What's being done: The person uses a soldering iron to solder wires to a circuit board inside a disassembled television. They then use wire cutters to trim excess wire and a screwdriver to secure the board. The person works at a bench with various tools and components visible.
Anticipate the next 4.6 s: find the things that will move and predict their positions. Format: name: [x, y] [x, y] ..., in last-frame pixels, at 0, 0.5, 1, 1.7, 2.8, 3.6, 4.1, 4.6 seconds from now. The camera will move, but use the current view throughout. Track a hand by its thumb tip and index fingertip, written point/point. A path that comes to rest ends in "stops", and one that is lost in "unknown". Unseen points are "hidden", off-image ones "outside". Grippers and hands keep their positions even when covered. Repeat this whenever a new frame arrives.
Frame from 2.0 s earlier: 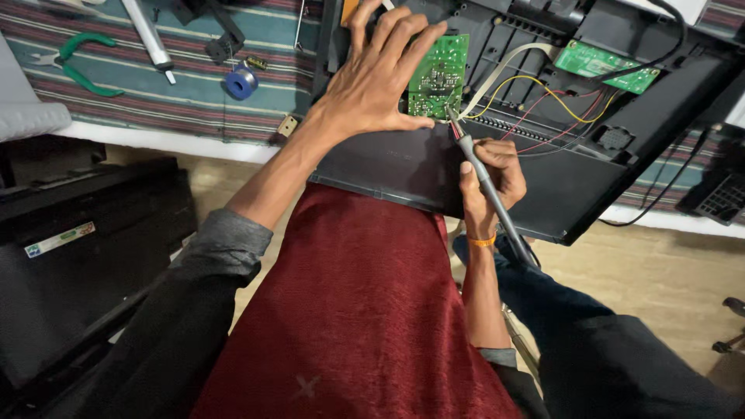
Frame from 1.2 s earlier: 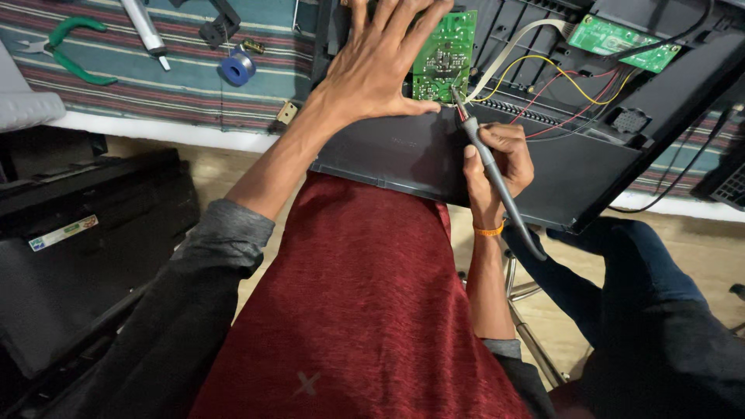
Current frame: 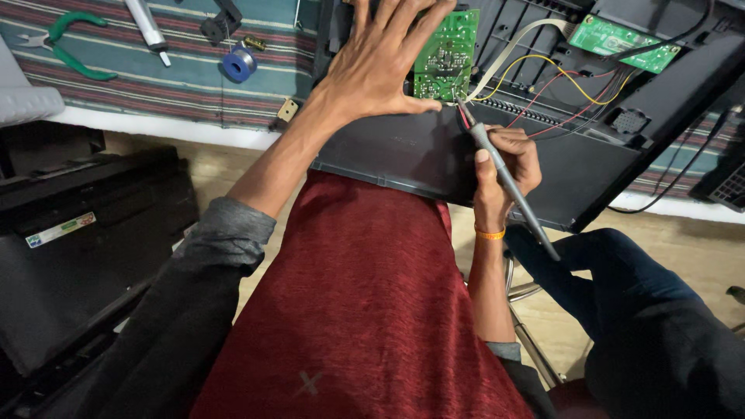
grey soldering iron: [499, 166] [503, 165] [503, 165] [507, 171] [522, 174] [620, 224] outside hidden
large green circuit board: [446, 56] [446, 56] [447, 56] [447, 56] [443, 56] [425, 61] [379, 63] [355, 50]
left hand: [430, 111]/[445, 1] [434, 112]/[448, 6] [427, 112]/[447, 7] [431, 113]/[443, 10] [426, 115]/[436, 15] [413, 126]/[420, 22] [395, 147]/[375, 45] [518, 226]/[522, 171]
right hand: [481, 148]/[493, 143] [482, 142]/[493, 139] [481, 143]/[494, 139] [492, 156]/[503, 151] [503, 155]/[505, 149] [626, 217]/[632, 214] outside outside

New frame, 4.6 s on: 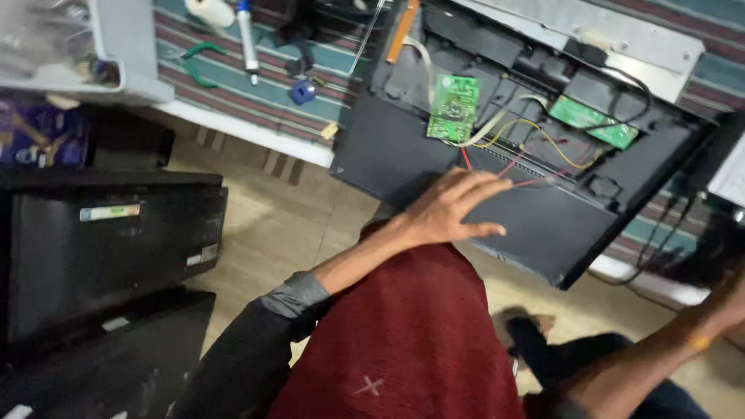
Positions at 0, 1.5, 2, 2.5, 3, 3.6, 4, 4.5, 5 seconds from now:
wooden drawer with pink lining: hidden [629, 315] [619, 320] [606, 324] [612, 337] [616, 343] [622, 341] [628, 324] hidden
blue-handled wire cutters: hidden hidden hidden hidden hidden hidden hidden [562, 308] [611, 313]
left hand: [501, 233]/[507, 181] [477, 307]/[483, 292] [476, 359]/[484, 345] [479, 351]/[485, 340] [472, 315]/[465, 294] [475, 327]/[482, 303] [475, 326]/[482, 300] [481, 304]/[473, 280] [482, 300]/[480, 281]
right hand: [739, 258]/[736, 264] [685, 331]/[640, 301] [648, 323]/[624, 299] [609, 326]/[608, 330] [565, 351]/[551, 346] [537, 263]/[554, 260] [557, 250]/[563, 249] [555, 306]/[563, 302] [612, 336]/[634, 334]

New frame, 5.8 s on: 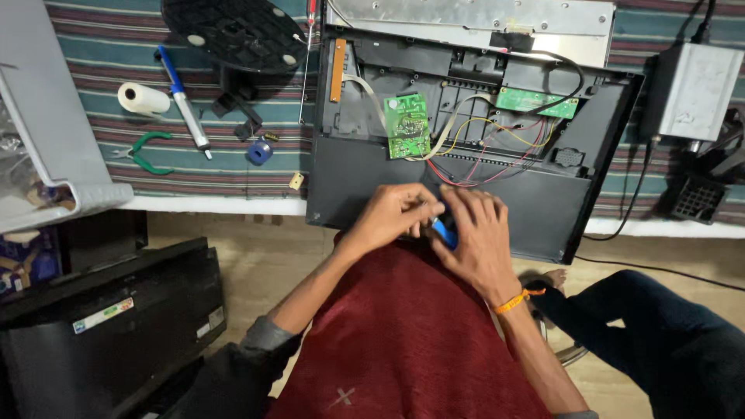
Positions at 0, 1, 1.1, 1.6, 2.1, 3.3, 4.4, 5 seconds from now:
large green circuit board: [407, 126] [397, 127] [397, 126] [387, 122] [382, 122] [375, 112] stops
blue-handled wire cutters: [442, 229] [409, 191] [409, 182] [396, 160] [392, 158] [432, 163] [407, 156] [404, 152]
left hand: [437, 204]/[436, 205] [384, 165]/[385, 127] [381, 164]/[382, 126] [372, 131]/[377, 124] [370, 132]/[374, 122] [230, 123]/[233, 107] [380, 150]/[389, 119] [381, 128]/[386, 121]
right hand: [431, 233]/[448, 186] [396, 201]/[420, 170] [396, 193]/[420, 163] [384, 173]/[407, 145] [379, 168]/[402, 147] [414, 167]/[438, 149] [395, 170]/[418, 146] [390, 166]/[414, 146]

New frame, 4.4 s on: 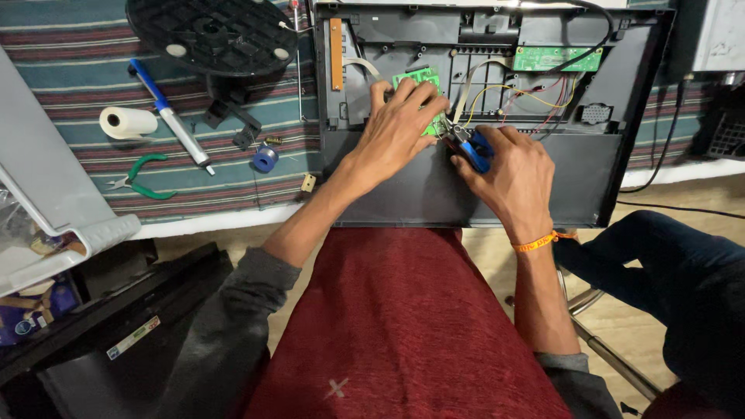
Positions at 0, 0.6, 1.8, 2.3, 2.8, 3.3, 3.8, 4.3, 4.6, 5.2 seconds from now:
blue-handled wire cutters: [468, 144] [465, 140] [466, 143] [518, 143] [494, 148] [478, 148] [468, 122] [450, 76] [440, 76] [441, 81]
left hand: [433, 141]/[444, 106] [433, 117]/[439, 109] [435, 117]/[435, 110] [267, 136]/[239, 137] [452, 153]/[427, 127] [435, 139]/[423, 126] [429, 134]/[420, 120] [422, 132]/[414, 119] [419, 131]/[411, 115] [417, 135]/[416, 122]
right hand: [457, 161]/[480, 132] [452, 158]/[475, 133] [453, 156]/[474, 135] [490, 146]/[519, 123] [473, 158]/[500, 129] [466, 159]/[480, 120] [467, 140]/[459, 97] [467, 85]/[429, 83] [474, 95]/[432, 85] [470, 106]/[448, 73]

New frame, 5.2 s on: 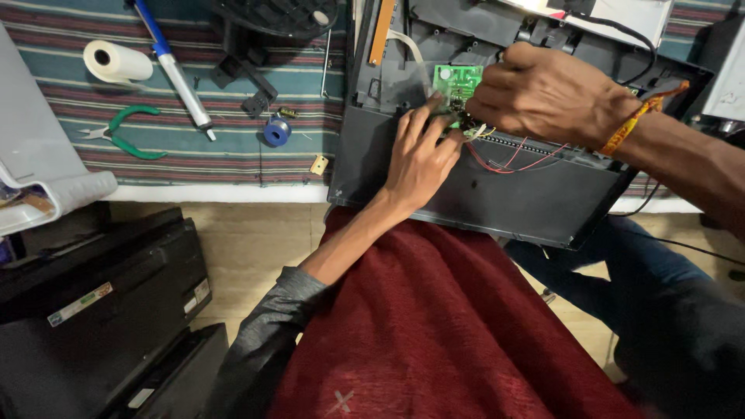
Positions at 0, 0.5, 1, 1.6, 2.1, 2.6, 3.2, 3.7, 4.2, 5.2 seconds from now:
large green circuit board: [458, 100] [457, 99] [457, 99] [459, 102] [462, 99] [469, 100] [469, 98] [473, 95] stops
blue-handled wire cutters: [491, 93] [515, 100] [553, 148] [537, 153] [535, 150] [523, 152] [534, 144] [529, 133] [538, 135] [524, 137]
left hand: [456, 145]/[460, 131] [431, 135]/[428, 128] [225, 120]/[210, 108] [491, 156]/[483, 105] [468, 142]/[475, 58] [464, 134]/[490, 53] [466, 131]/[489, 50] [469, 130]/[491, 47] [470, 128]/[485, 53] [472, 129]/[480, 54]
right hand: [515, 124]/[502, 86] [530, 102]/[501, 74] [532, 154]/[560, 131] [521, 160]/[546, 133] [518, 160]/[541, 132] [506, 160]/[533, 134] [530, 153]/[541, 122] [539, 146]/[539, 115] [548, 146]/[546, 116] [524, 150]/[538, 121]

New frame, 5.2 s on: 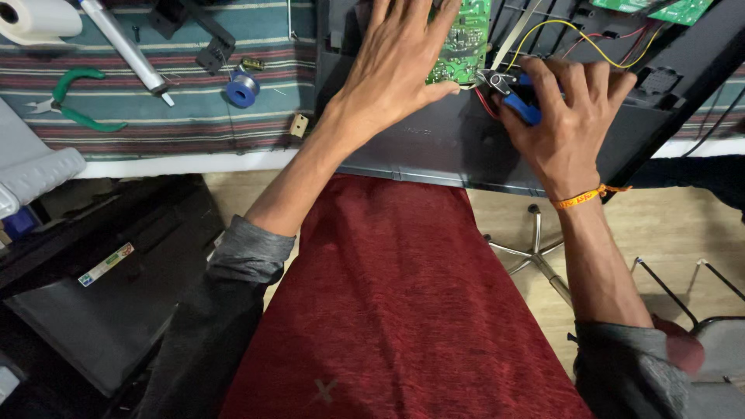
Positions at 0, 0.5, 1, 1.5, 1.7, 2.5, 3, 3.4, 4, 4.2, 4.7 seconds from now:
large green circuit board: [458, 38] [460, 38] [461, 39] [460, 22] [461, 44] [461, 44] [461, 44] [461, 44] [461, 44] [461, 44] [459, 36]
blue-handled wire cutters: [514, 97] [516, 95] [515, 94] [519, 103] [524, 106] [405, 165] [319, 143] [142, 149] [79, 112] [50, 132] [50, 132]
left hand: [453, 87]/outside [452, 86]/outside [453, 83]/outside [480, 98]/[491, 83] [471, 102]/[483, 90] [317, 116]/[315, 91] [310, 139]/[319, 124] [111, 140]/[128, 124] [72, 97]/[26, 84] [175, 104]/[172, 89] [417, 131]/[417, 104]
right hand: [516, 112]/[531, 76] [517, 111]/[533, 75] [514, 109]/[526, 72] [510, 112]/[526, 79] [518, 117]/[537, 84] [374, 178]/[393, 129] [333, 142]/[312, 113] [414, 126]/[401, 113] [387, 142]/[380, 124] [412, 118]/[414, 98] [377, 85]/outside

